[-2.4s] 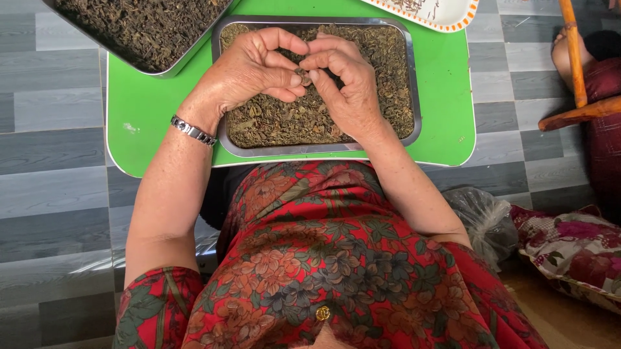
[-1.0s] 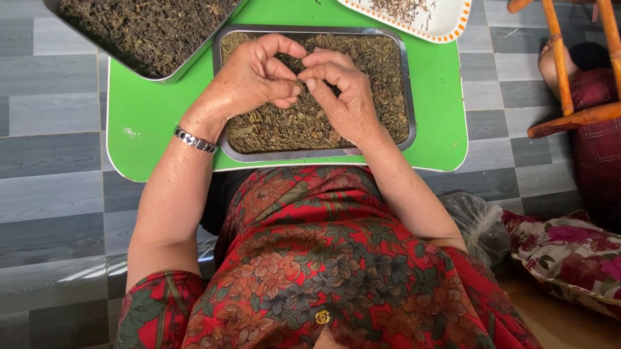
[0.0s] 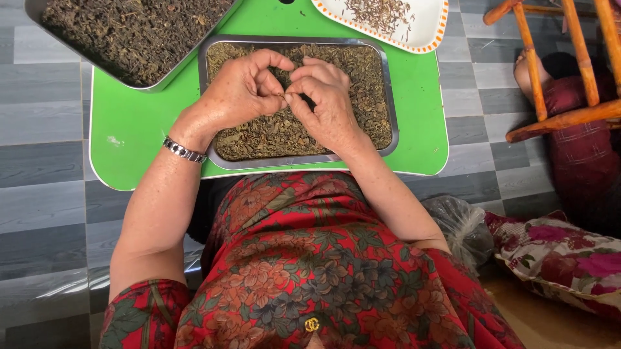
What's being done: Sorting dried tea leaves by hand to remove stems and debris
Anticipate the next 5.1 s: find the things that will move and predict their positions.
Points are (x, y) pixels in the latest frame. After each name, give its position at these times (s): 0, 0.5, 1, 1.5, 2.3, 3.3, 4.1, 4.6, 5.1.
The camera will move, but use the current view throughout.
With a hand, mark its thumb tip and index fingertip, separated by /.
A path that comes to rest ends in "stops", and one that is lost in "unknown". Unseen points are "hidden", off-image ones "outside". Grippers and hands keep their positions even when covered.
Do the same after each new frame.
left hand: (286, 103)/(294, 73) (291, 101)/(296, 80) (286, 90)/(298, 74) (284, 95)/(291, 66) (287, 94)/(290, 64) (285, 97)/(293, 63) (285, 98)/(293, 64) (286, 99)/(293, 90) (282, 91)/(284, 61)
right hand: (286, 98)/(288, 93) (290, 92)/(291, 88) (288, 90)/(287, 78) (294, 89)/(294, 85) stops

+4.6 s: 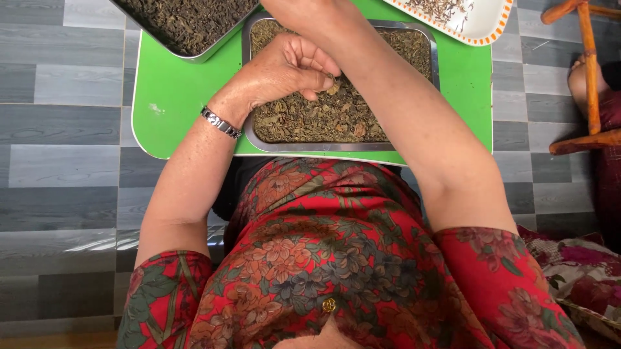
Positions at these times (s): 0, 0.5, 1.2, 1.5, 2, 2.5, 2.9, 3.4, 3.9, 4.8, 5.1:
left hand: (330, 83)/(339, 74) (329, 74)/(336, 43) (330, 84)/(339, 42) (332, 88)/(340, 48) (291, 45)/(313, 38) (312, 65)/(314, 56) (306, 56)/(313, 44) (301, 73)/(309, 72) (305, 76)/(312, 74) (309, 77)/(313, 79) (311, 77)/(312, 76)

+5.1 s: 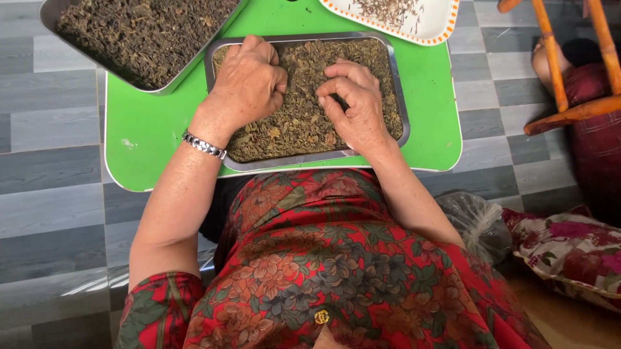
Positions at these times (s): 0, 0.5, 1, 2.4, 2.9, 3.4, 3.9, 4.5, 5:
small dark tea leaf: hidden hidden (285, 78) (299, 74) hidden hidden hidden hidden hidden
left hand: (276, 91)/(278, 90) (272, 75)/(277, 82) (272, 79)/(280, 82) (291, 78)/(295, 60) (264, 54)/(250, 60) (268, 58)/(271, 56) (283, 84)/(288, 72) (286, 79)/(285, 77) (298, 61)/(291, 68)
right hand: (320, 98)/(320, 92) (321, 96)/(321, 91) (322, 96)/(320, 91) (306, 66)/(303, 68) unknown

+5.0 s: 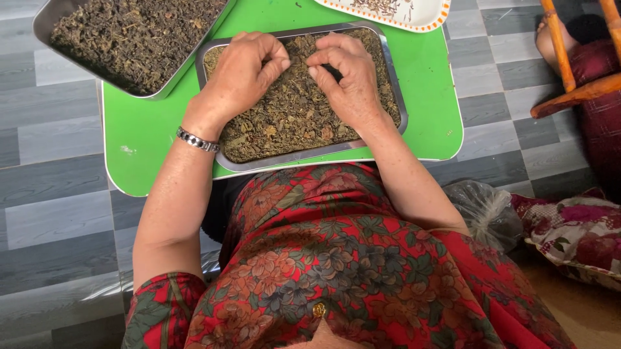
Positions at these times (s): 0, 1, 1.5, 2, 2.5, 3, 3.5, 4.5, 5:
small dried tea leaf: (289, 62) (295, 73) (292, 74) hidden hidden hidden hidden hidden hidden
olive dried tea leaf: hidden hidden hidden hidden hidden hidden hidden (165, 96) (203, 103)
left hand: (287, 62)/(281, 69) (291, 73)/(295, 77) (289, 72)/(299, 71) (264, 38)/(268, 34) (259, 36)/(265, 32) (233, 105)/(233, 103) (235, 100)/(233, 110) (159, 103)/(161, 108) (190, 107)/(197, 113)
right hand: (311, 69)/(310, 62) (298, 66)/(297, 68) (306, 66)/(306, 65) (305, 114)/(300, 100) (301, 100)/(305, 97) (297, 101)/(298, 95) (298, 102)/(299, 96) (182, 136)/(188, 140) (229, 109)/(231, 106)

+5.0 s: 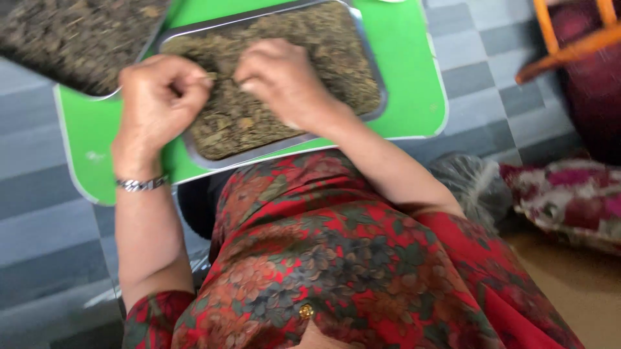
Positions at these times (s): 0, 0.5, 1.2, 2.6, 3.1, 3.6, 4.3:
olive dried tea leaf: (211, 77) (259, 66) hidden hidden hidden hidden hidden
brown tea leaf with stem: hidden (309, 68) (295, 69) (286, 69) (289, 78) (289, 81) hidden
left hand: (197, 79)/(204, 86) (250, 67)/(257, 74) (291, 71)/(289, 65) (284, 69)/(285, 77) (289, 79)/(279, 92) (288, 81)/(285, 90) (188, 10)/(194, 30)
right hand: (239, 85)/(240, 82) (312, 61)/(305, 61) (299, 61)/(292, 72) (291, 68)/(294, 66) (298, 75)/(297, 76) (297, 78)/(296, 78) (316, 79)/(310, 78)

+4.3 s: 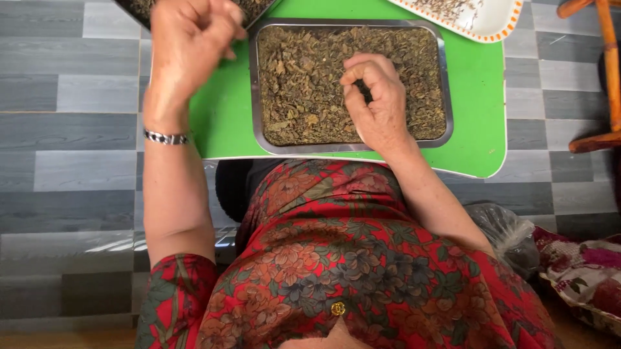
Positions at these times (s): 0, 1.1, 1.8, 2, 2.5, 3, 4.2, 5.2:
thin dried tea sprig: hidden hidden hidden (323, 58) (318, 52) (317, 58) (346, 67) hidden
left hand: (237, 13)/(241, 32) (289, 66)/(293, 54) (326, 72)/(318, 77) (324, 63)/(319, 63) (313, 56)/(311, 60) (308, 62)/(312, 63) (345, 67)/(341, 64) (277, 20)/(255, 34)
right hand: (351, 87)/(346, 85) (349, 92)/(349, 84) (356, 87)/(354, 80) (356, 86)/(354, 81) (326, 93)/(326, 82) (326, 83)/(331, 77) (350, 62)/(345, 67) (343, 83)/(339, 82)

